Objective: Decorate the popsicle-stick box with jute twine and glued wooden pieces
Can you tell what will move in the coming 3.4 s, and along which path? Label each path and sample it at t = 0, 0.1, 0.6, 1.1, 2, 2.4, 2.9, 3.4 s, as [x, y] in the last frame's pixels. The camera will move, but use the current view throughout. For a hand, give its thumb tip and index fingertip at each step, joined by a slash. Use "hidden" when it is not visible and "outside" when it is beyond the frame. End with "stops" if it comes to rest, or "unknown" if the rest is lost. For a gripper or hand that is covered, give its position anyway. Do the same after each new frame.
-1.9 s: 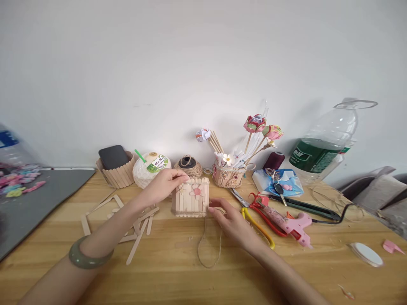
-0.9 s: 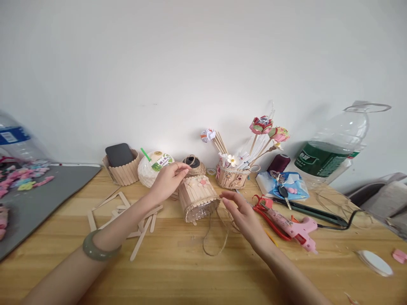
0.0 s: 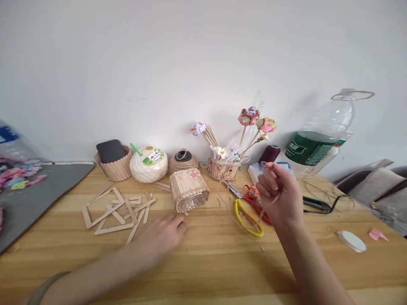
loose length of jute twine: [265, 208] [268, 209] [245, 204] [220, 202] [218, 208] [241, 204] [245, 216] [250, 222]
wooden popsicle stick: hidden hidden hidden [203, 215] [203, 221] [203, 214] [203, 218] [206, 226]
pink hot glue gun: [279, 212] [279, 212] [279, 212] [279, 212] [279, 212] [279, 212] [279, 212] [287, 223]
left hand: [177, 231]/[183, 233] [175, 229]/[182, 232] [187, 225]/[188, 229] [192, 231]/[189, 238] [201, 229]/[209, 215] [208, 216]/[202, 217] [208, 221]/[206, 217] [211, 231]/[207, 228]
right hand: [271, 165]/[267, 168] [280, 162]/[275, 165] [233, 190]/[228, 179] [214, 209]/[217, 219] [213, 218]/[217, 225] [249, 191]/[245, 197] [252, 223]/[251, 224] [266, 232]/[267, 239]

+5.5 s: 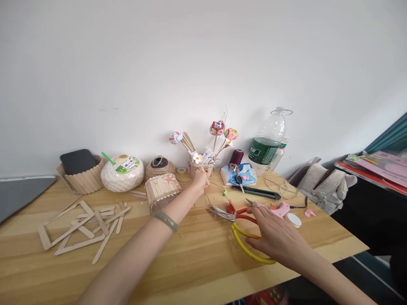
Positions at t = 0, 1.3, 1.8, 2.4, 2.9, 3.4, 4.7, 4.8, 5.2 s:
loose length of jute twine: [203, 194] [181, 191] stops
wooden popsicle stick: hidden hidden hidden [175, 223] [174, 235] [178, 223] [177, 225] stops
red and yellow scissors: [238, 223] [215, 240] [184, 191] [175, 204] [176, 204] [175, 200] [178, 197] stops
right hand: [251, 233]/[246, 214] [227, 237]/[226, 240] [187, 195]/[194, 200] [171, 222]/[185, 214] [174, 221]/[187, 213] [175, 218]/[186, 212] [181, 217]/[185, 211] [180, 220]/[185, 216] [179, 216]/[188, 211]

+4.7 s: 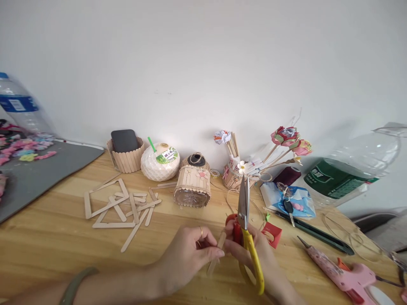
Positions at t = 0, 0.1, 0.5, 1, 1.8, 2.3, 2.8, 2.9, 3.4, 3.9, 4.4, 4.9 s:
popsicle-stick box with flower decorations: [193, 186] [193, 186] [193, 186] [194, 186] [209, 202] [202, 197] [203, 197] [203, 196] [204, 201] [205, 203] [208, 213] [212, 222]
wooden popsicle stick: [217, 252] [216, 251] [216, 254] [218, 244] [217, 240] [216, 243] [217, 242] [217, 242] [217, 242] [218, 240] [228, 237] [248, 224]
red and yellow scissors: [245, 230] [244, 235] [246, 232] [245, 224] [241, 223] [238, 224] [240, 224] [240, 223] [239, 224] [243, 223] [257, 220] [280, 209]
left hand: [223, 251]/[216, 255] [223, 250]/[216, 254] [208, 215]/[206, 221] [189, 178]/[180, 177] [206, 213]/[195, 176] [197, 214]/[196, 178] [191, 214]/[198, 181] [190, 214]/[197, 180] [192, 218]/[199, 183] [193, 224]/[194, 179] [193, 240]/[200, 189] [196, 251]/[204, 203]
right hand: [222, 242]/[227, 235] [221, 247]/[227, 242] [222, 242]/[232, 238] [221, 235]/[231, 229] [220, 233]/[229, 228] [222, 236]/[228, 228] [219, 236]/[229, 229] [219, 236]/[229, 229] [220, 237]/[228, 228] [222, 233]/[230, 226] [234, 224]/[240, 225] [253, 212]/[256, 216]

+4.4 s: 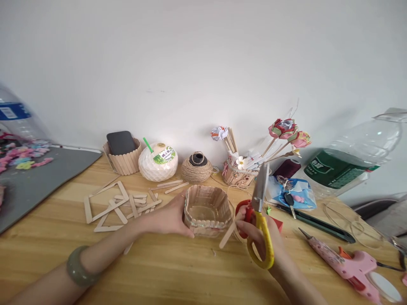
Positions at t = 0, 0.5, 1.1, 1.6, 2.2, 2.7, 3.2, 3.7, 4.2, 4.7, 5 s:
popsicle-stick box with flower decorations: [208, 211] [212, 219] [213, 221] [211, 228] [208, 221] [211, 218] [211, 218] [211, 218] [211, 218] [205, 193] [205, 194]
wooden popsicle stick: [229, 234] [248, 220] [252, 224] [251, 221] [250, 215] [253, 220] [253, 218] [251, 218] [247, 214] [254, 202] [248, 206]
red and yellow scissors: [257, 215] [279, 203] [278, 204] [276, 202] [277, 200] [283, 212] [285, 214] [285, 218] [282, 211] [289, 209] [282, 211]
left hand: [194, 238]/[199, 188] [198, 249]/[205, 201] [197, 239]/[205, 198] [192, 244]/[201, 203] [189, 249]/[194, 195] [158, 218]/[164, 211] [159, 279]/[168, 247] [162, 268]/[172, 233] [197, 233]/[183, 185] [201, 199]/[196, 184] [200, 197]/[199, 188]
right hand: [234, 221]/[241, 221] [253, 208]/[256, 211] [253, 214]/[257, 217] [252, 211]/[255, 213] [256, 205]/[258, 207] [261, 209]/[263, 206] [264, 210]/[267, 207] [265, 211]/[267, 209] [258, 206]/[262, 206] [269, 202]/[269, 205] [261, 206]/[266, 206]

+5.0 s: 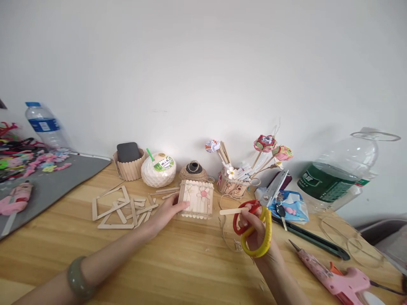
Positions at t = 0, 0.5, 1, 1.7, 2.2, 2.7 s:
wooden popsicle stick: [232, 211] [230, 212] [218, 233] [215, 233] [202, 217] [198, 224]
red and yellow scissors: [261, 216] [259, 215] [238, 231] [238, 223] [232, 229] [217, 239]
left hand: [190, 201]/[192, 194] [187, 195]/[181, 186] [220, 238]/[220, 239] [216, 234]/[213, 248] [206, 217]/[207, 223] [203, 218]/[200, 228]
right hand: [243, 210]/[248, 211] [241, 210]/[246, 213] [216, 237]/[226, 233] [216, 225]/[225, 223] [220, 239]/[218, 234] [213, 254]/[212, 254]

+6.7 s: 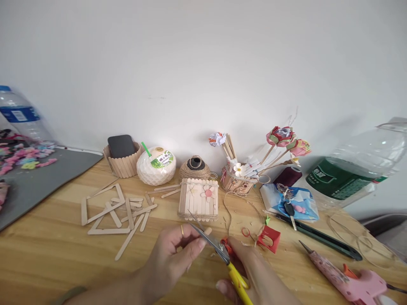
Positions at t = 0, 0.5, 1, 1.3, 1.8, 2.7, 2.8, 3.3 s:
wooden popsicle stick: [202, 240] [203, 239] [204, 252] [203, 264] [197, 262] [187, 257] stops
red and yellow scissors: [226, 259] [227, 259] [231, 265] [230, 260] [237, 254] [246, 236] [246, 235] [241, 239]
left hand: [204, 238]/[205, 251] [207, 238]/[206, 252] [214, 247]/[209, 262] [214, 244]/[205, 260] [212, 251]/[210, 269] [147, 232]/[150, 236] [145, 232]/[148, 238] [145, 232]/[147, 236]
right hand: [220, 280]/[224, 268] [218, 281]/[222, 260] [230, 289]/[239, 280] [225, 277]/[237, 277] [231, 272]/[239, 271] [236, 246]/[247, 253] [236, 247]/[247, 253] [228, 260]/[242, 258]

